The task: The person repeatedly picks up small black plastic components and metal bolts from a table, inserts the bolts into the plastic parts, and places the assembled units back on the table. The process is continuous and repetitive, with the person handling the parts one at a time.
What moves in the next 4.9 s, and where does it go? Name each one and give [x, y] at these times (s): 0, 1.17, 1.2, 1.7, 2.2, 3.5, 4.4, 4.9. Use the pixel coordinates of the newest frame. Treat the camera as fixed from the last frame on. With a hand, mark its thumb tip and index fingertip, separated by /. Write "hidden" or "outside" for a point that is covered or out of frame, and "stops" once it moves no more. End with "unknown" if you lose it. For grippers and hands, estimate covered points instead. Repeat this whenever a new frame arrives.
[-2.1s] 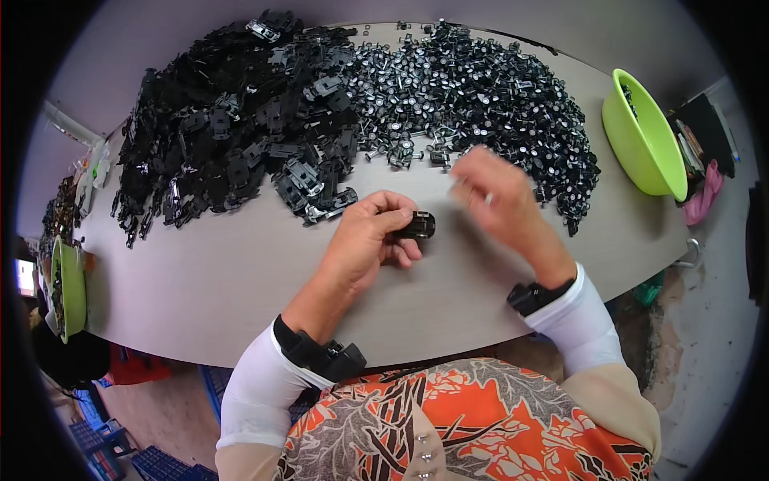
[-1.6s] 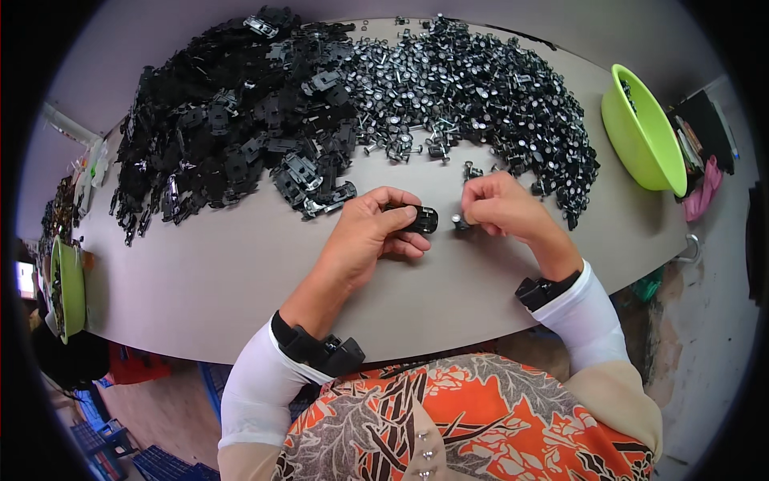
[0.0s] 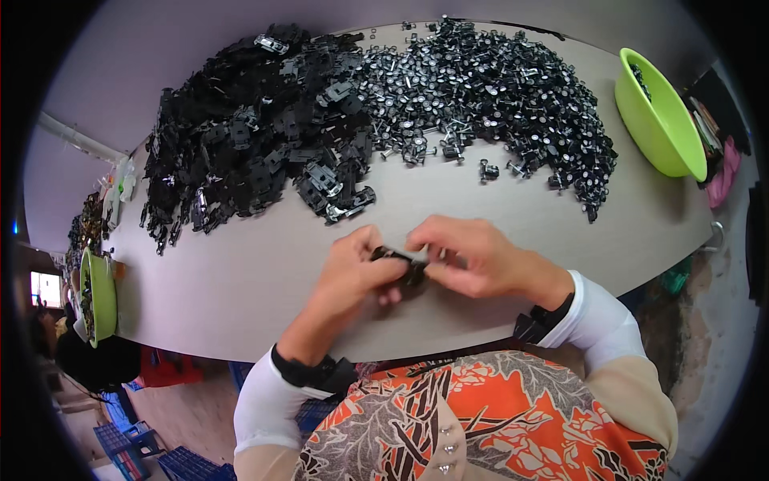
black toy car chassis: hidden [335, 188] [334, 188] [342, 194] [412, 211] [417, 221] [429, 245] [431, 238]
metal axle with wheels: hidden hidden hidden hidden [454, 190] [459, 218] [442, 248] [447, 237]
left hand: [404, 265]/[381, 260] [344, 194]/[333, 179] [344, 194]/[333, 179] [350, 189]/[348, 178] [403, 218]/[402, 214] [421, 237]/[424, 205] [425, 224]/[435, 236] [421, 214]/[430, 220]
right hand: [438, 258]/[421, 239] [464, 167]/[453, 156] [462, 165]/[451, 154] [453, 167]/[452, 166] [473, 181]/[471, 176] [478, 238]/[471, 216] [445, 256]/[432, 233] [502, 171]/[492, 163]

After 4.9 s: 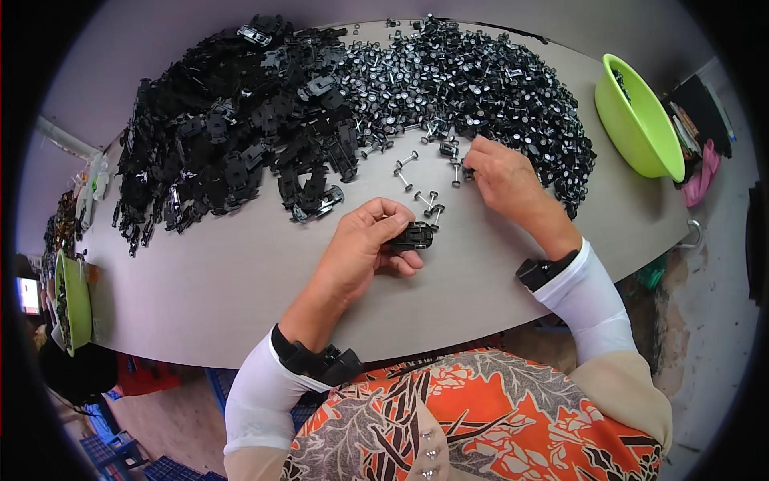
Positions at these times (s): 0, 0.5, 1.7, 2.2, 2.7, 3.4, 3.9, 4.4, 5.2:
black toy car chassis: [410, 236] [414, 236] [339, 299] hidden hidden hidden hidden hidden hidden
black toy car chassis: hidden hidden hidden hidden hidden [316, 200] [355, 219] [393, 226] [381, 249]
metal axle with wheels: hidden hidden hidden [391, 227] [391, 227] [391, 227] [407, 241] [415, 224] [395, 248]
wheel axle with black gearbox: [469, 170] [423, 231] hidden hidden hidden hidden hidden hidden hidden
left hand: [401, 211]/[409, 218] [395, 209]/[423, 224] [344, 305]/[321, 301] [273, 335]/[261, 324] [308, 207]/[302, 198] [314, 178]/[303, 174] [358, 223]/[351, 205] [397, 229]/[397, 213] [373, 227]/[374, 240]
right hand: [480, 169]/[470, 161] [443, 238]/[434, 235] [433, 240]/[415, 212] [454, 212]/[443, 191] [426, 213]/[412, 206] [436, 223]/[435, 207] [412, 253]/[410, 240] [421, 235]/[414, 214] [438, 223]/[433, 202]

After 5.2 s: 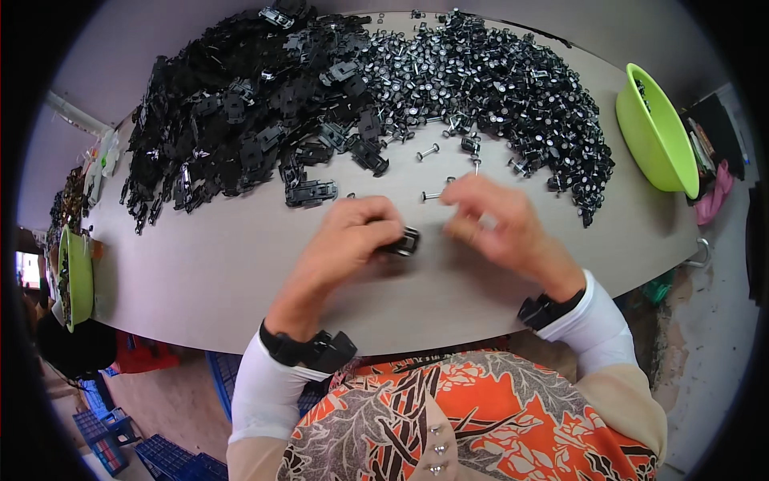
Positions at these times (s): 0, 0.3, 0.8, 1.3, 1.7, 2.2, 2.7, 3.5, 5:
black toy car chassis: [398, 240] [387, 206] [422, 209] [422, 217] [418, 233] [276, 377] hidden hidden hidden
black toy car chassis: [310, 192] [310, 192] [310, 192] [310, 192] [310, 192] [310, 192] [308, 193] [434, 213] [424, 224]
metal axle with wheels: [411, 240] [399, 206] hidden hidden hidden hidden hidden hidden hidden
metal axle with wheels: [477, 170] [477, 170] [477, 170] [477, 170] [477, 170] [477, 170] [475, 172] [450, 211] [441, 225]
wheel axle with black gearbox: [470, 146] [472, 140] [441, 194] [425, 213] hidden hidden hidden hidden hidden
left hand: [391, 218]/[390, 231] [381, 189]/[382, 199] [403, 174]/[428, 195] [412, 195]/[428, 212] [419, 231]/[408, 238] [276, 389]/[254, 376] [306, 201]/[303, 185] [427, 201]/[432, 203] [421, 205]/[429, 206]
right hand: [458, 218]/[455, 197] [476, 143]/[472, 135] [456, 192]/[456, 181] [450, 221]/[442, 219] [430, 246]/[420, 236] [534, 171]/[518, 160] [475, 183]/[473, 168] [447, 224]/[441, 194] [502, 207]/[497, 190]

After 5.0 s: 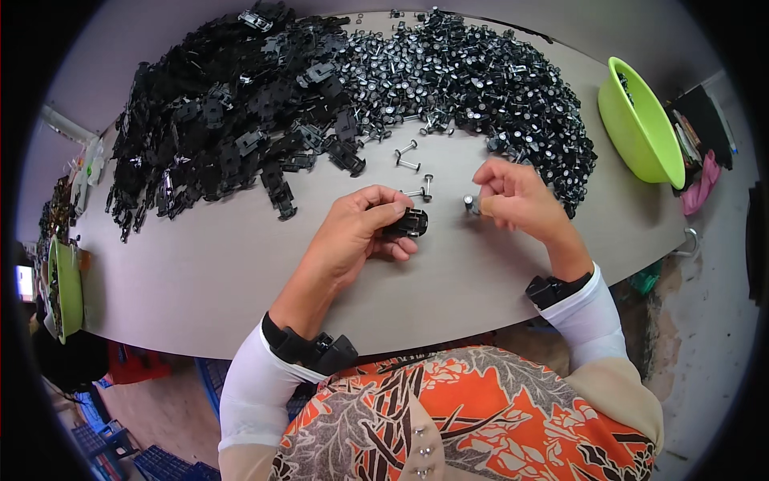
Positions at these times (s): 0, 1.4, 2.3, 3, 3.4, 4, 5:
black toy car chassis: [404, 222] [411, 225] [308, 294] hidden hidden hidden hidden
black toy car chassis: hidden hidden hidden hidden hidden [397, 203] [403, 226]
black toy car chassis: [279, 194] [279, 194] [279, 194] [287, 199] [320, 190] stops
metal axle with wheels: [428, 188] [428, 188] [428, 188] [444, 178] [447, 181] hidden [420, 220]
wheel axle with black gearbox: [472, 206] [417, 221] hidden hidden hidden hidden hidden
left hand: [401, 204]/[409, 204] [400, 200]/[420, 217] [312, 297]/[295, 292] [284, 183]/[261, 194] [316, 181]/[299, 178] [389, 189]/[386, 186] [405, 194]/[406, 215]
right hand: [483, 204]/[477, 187] [436, 229]/[427, 225] [451, 186]/[443, 167] [442, 194]/[441, 170] [447, 191]/[445, 169] [421, 261]/[409, 237] [424, 239]/[423, 199]

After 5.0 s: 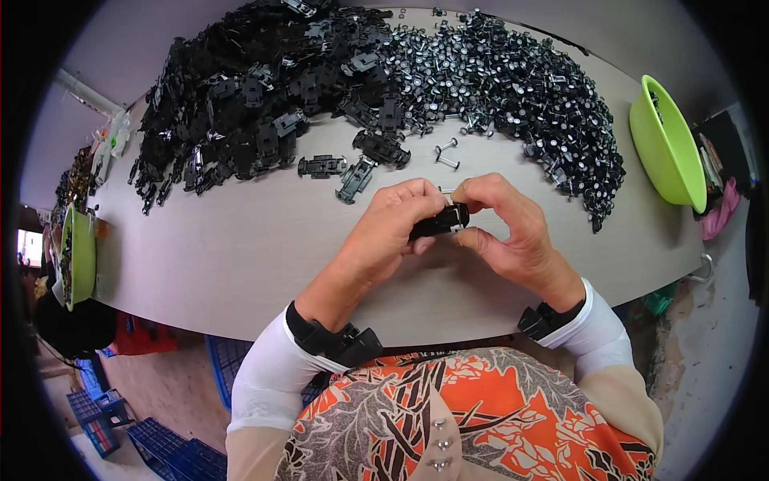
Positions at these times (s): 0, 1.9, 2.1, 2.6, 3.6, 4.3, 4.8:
black toy car chassis: [440, 221] [443, 222] [446, 222] [448, 217] [448, 226] [449, 227] [450, 233]
wheel axle with black gearbox: hidden [505, 180] [508, 177] [459, 216] [452, 224] [452, 226] hidden
left hand: [445, 190]/[443, 211] [444, 207]/[448, 208] [442, 199]/[451, 209] [432, 192]/[458, 205] [446, 213]/[441, 229] [446, 213]/[440, 231] [450, 221]/[433, 228]
right hand: [458, 236]/[462, 197] [543, 180]/[537, 172] [510, 173]/[509, 161] [473, 220]/[465, 214] [471, 240]/[475, 243] [469, 240]/[472, 241] [464, 240]/[456, 225]

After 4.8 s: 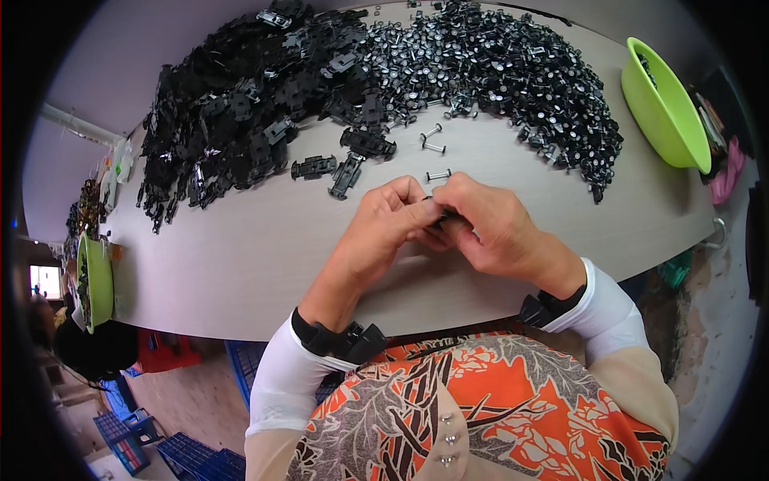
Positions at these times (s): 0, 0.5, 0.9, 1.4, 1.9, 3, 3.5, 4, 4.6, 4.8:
black toy car chassis: [440, 216] [298, 351] hidden hidden hidden hidden hidden hidden hidden hidden
black toy car chassis: [346, 176] [346, 176] [346, 176] [347, 164] [411, 186] [436, 213] [438, 205] [436, 201] [413, 188] [412, 190]
metal axle with wheels: [439, 176] [439, 176] [450, 177] [464, 178] [478, 176] [455, 216] [453, 204] [451, 198] [426, 184] [427, 186]
wheel axle with black gearbox: hidden hidden hidden hidden hidden hidden hidden [488, 194] [448, 190] [456, 170]
left hand: [438, 204]/[423, 214] [301, 348]/[279, 342] [289, 297]/[281, 292] [348, 178]/[343, 165] [419, 186]/[418, 176] [436, 205]/[435, 203] [434, 195]/[440, 195] [432, 191]/[442, 187] [406, 178]/[412, 174] [406, 176]/[415, 175]
right hand: [456, 223]/[442, 208] [525, 141]/[524, 130] [452, 183]/[447, 180] [474, 189]/[462, 173] [480, 191]/[471, 166] [451, 232]/[449, 213] [527, 142]/[522, 134] [502, 159]/[485, 151] [458, 192]/[445, 181] [457, 176]/[446, 162]

